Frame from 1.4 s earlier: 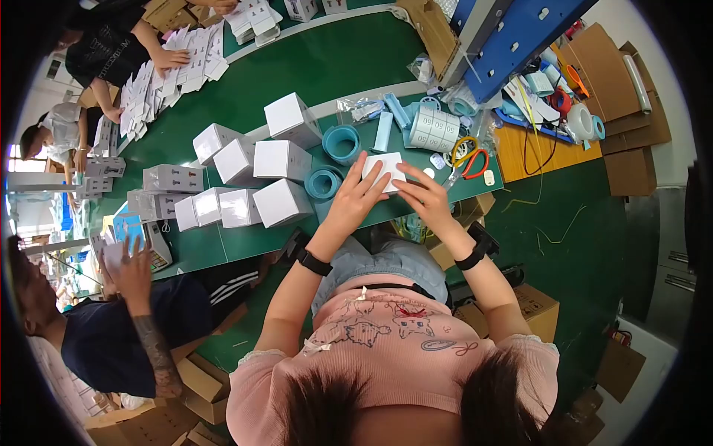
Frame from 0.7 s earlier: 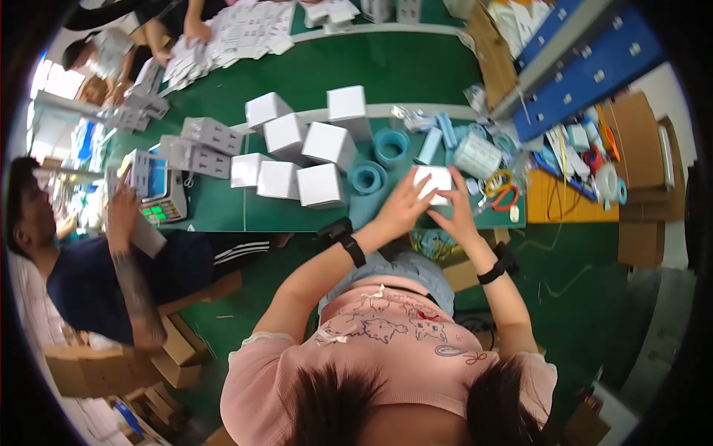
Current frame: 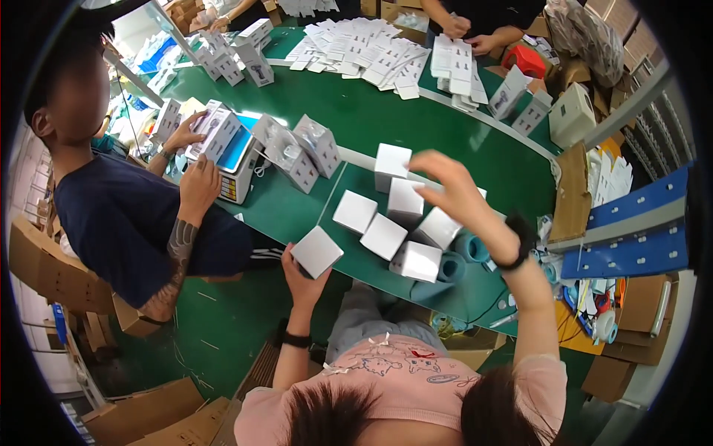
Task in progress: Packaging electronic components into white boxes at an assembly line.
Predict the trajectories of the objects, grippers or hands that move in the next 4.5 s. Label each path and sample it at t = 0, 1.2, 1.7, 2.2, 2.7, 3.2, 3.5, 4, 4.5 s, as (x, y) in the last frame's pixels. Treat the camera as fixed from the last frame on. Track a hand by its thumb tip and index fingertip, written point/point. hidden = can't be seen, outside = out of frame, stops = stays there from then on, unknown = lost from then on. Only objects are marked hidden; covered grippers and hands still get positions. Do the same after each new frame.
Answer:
white product box: (316, 252) (315, 223) (315, 223) hidden hidden hidden hidden hidden hidden
white product box: (317, 145) (510, 282) (492, 289) stops
left hand: (334, 270)/(298, 244) (501, 311)/(499, 261) (469, 303)/(482, 270) (485, 299)/(494, 274) (480, 312)/(498, 298) (482, 304)/(498, 294) (480, 303)/(498, 294) (480, 307)/(496, 295) (479, 305)/(487, 301)
right hand: (415, 197)/(405, 174) (509, 292)/(512, 286) (498, 307)/(503, 294) (493, 303)/(500, 292) (493, 319)/(499, 305) (497, 310)/(500, 301) (499, 310)/(500, 302) (496, 313)/(498, 305) (495, 314)/(496, 306)

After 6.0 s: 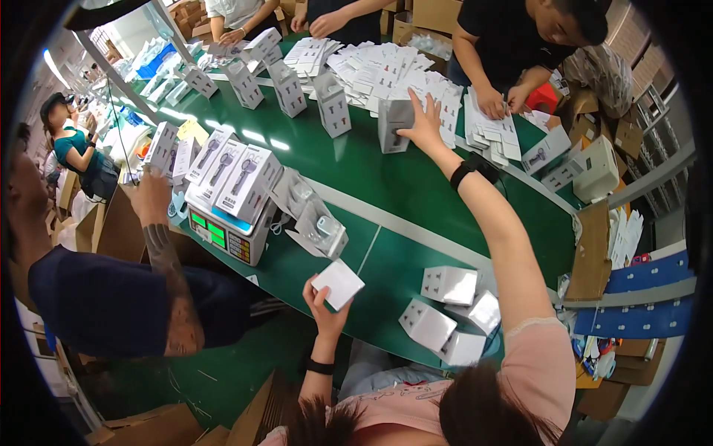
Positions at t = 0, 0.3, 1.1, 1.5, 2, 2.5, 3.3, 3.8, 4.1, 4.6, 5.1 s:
white product box: (394, 125) (408, 125) (373, 293) (402, 375) (515, 375) (504, 362) (494, 349) (499, 358) (501, 367) (500, 360) (496, 362)
white product box: (332, 108) (332, 108) (364, 115) (553, 194) (547, 362) (545, 353) (538, 361) stops
left hand: (353, 296)/(324, 287) (361, 308)/(338, 302) (377, 301)/(342, 266) (428, 368)/(421, 329) (500, 388)/(525, 360) (493, 375)/(508, 345) (487, 357)/(489, 330) (494, 358)/(503, 335) (485, 376)/(503, 363) (483, 369)/(504, 362) (479, 371)/(500, 366)
right hand: (405, 130)/(416, 93) (422, 114)/(422, 101) (376, 109)/(367, 100) (575, 149)/(573, 131) (555, 357)/(560, 352) (537, 359)/(540, 356) (493, 380)/(506, 368) (491, 374)/(506, 363) (500, 381)/(517, 367) (494, 377)/(502, 370) (489, 382)/(499, 374)

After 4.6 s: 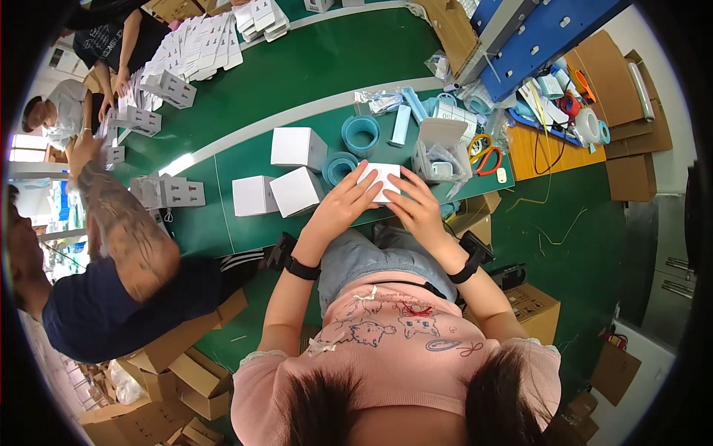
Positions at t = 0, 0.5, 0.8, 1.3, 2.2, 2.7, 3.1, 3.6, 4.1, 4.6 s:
white product box: (381, 183) (381, 188) (382, 184) (188, 238) (214, 173) stops
white product box: (440, 156) (440, 156) (440, 156) (440, 156) (409, 164) stops
left hand: (372, 204)/(382, 182) (373, 210)/(385, 189) (376, 205)/(385, 188) (202, 257)/(153, 237) (403, 197)/(378, 151) (401, 185)/(405, 163) (403, 182)/(406, 172) (406, 180)/(403, 161) (405, 175)/(399, 157) (395, 169)/(383, 149)
right hand: (391, 206)/(388, 192) (392, 214)/(387, 199) (389, 212)/(386, 189) (465, 185)/(509, 138) (406, 192)/(428, 149) (412, 186)/(413, 169) (415, 188)/(415, 175) (419, 189)/(423, 169) (410, 197)/(409, 185) (408, 190)/(407, 178)

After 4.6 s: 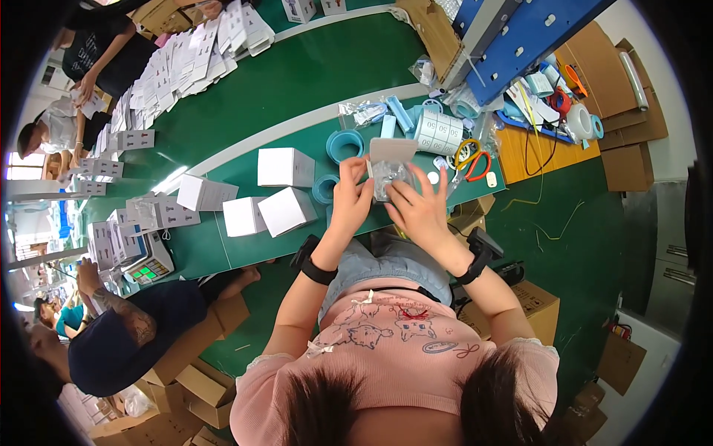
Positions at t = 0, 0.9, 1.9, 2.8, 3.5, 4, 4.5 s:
white product box: (391, 178) (397, 184) (394, 181) (402, 181) (192, 260) (192, 252) (192, 252)
white product box: (135, 139) (135, 139) (135, 139) (135, 139) (135, 139) (108, 153) (143, 264)
left hand: (379, 184)/(367, 164) (386, 200)/(387, 181) (389, 204)/(395, 185) (394, 205)/(396, 196) (215, 262)/(182, 272) (200, 263)/(171, 271) (164, 267)/(145, 256)
right hand: (394, 204)/(392, 192) (407, 200)/(412, 182) (406, 201)/(402, 190) (407, 200)/(404, 183) (173, 108)/(149, 98) (161, 100)/(157, 101) (88, 161)/(82, 160)

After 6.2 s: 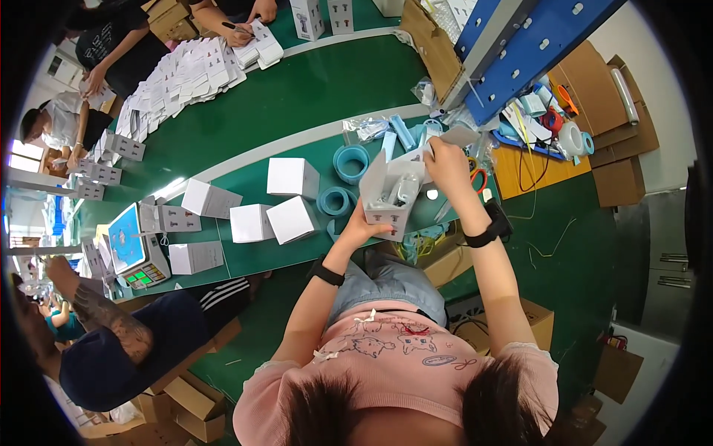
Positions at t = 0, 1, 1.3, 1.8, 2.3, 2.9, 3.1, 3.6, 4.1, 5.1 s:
white product box: (390, 201) (398, 216) (399, 198) (396, 206) (394, 211) (387, 194) (388, 193) (384, 194) (266, 277) (219, 240)
white product box: (443, 151) (432, 164) (432, 164) (432, 164) (432, 164) (432, 164) (432, 164) (432, 164) (432, 164) (406, 194)
left hand: (391, 232)/(377, 191) (382, 246)/(382, 204) (384, 223)/(376, 190) (386, 220)/(372, 189) (384, 218)/(383, 190) (382, 217)/(388, 197) (382, 215)/(389, 197) (383, 220)/(389, 203) (273, 295)/(234, 290) (394, 216)/(372, 187)
right hand: (429, 155)/(433, 150) (433, 217)/(442, 196) (406, 225)/(419, 204) (402, 230)/(407, 215) (397, 227)/(399, 216) (401, 215)/(397, 202) (402, 213)/(397, 202) (404, 218)/(397, 206) (464, 198)/(488, 170) (402, 217)/(420, 178)

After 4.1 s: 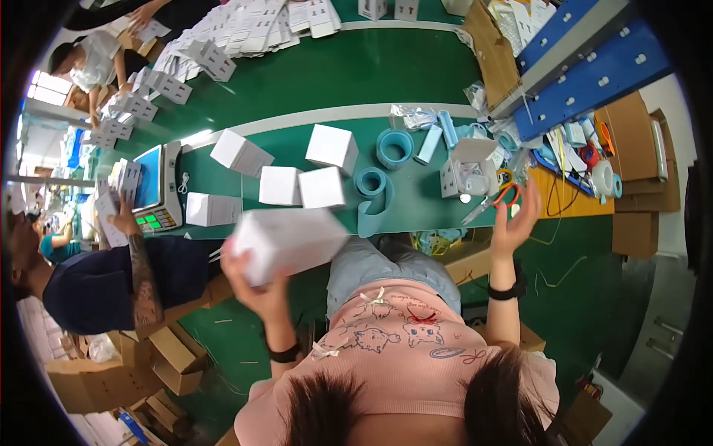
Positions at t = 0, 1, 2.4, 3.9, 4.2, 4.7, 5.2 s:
white product box: (287, 242) (241, 196) stops
white product box: (469, 172) (440, 190) (450, 197) (432, 217) (199, 189) (166, 155) (161, 152)
left hand: (290, 263)/(250, 250) (424, 208)/(410, 175) (430, 218)/(440, 196) (432, 232)/(436, 219) (296, 267)/(275, 247) (189, 240)/(189, 236) (186, 225)/(185, 221)
right hand: (495, 206)/(523, 184) (429, 212)/(454, 177) (449, 222)/(451, 199) (437, 232)/(435, 195) (313, 194)/(252, 118) (193, 162)/(175, 142) (194, 85)/(190, 78)

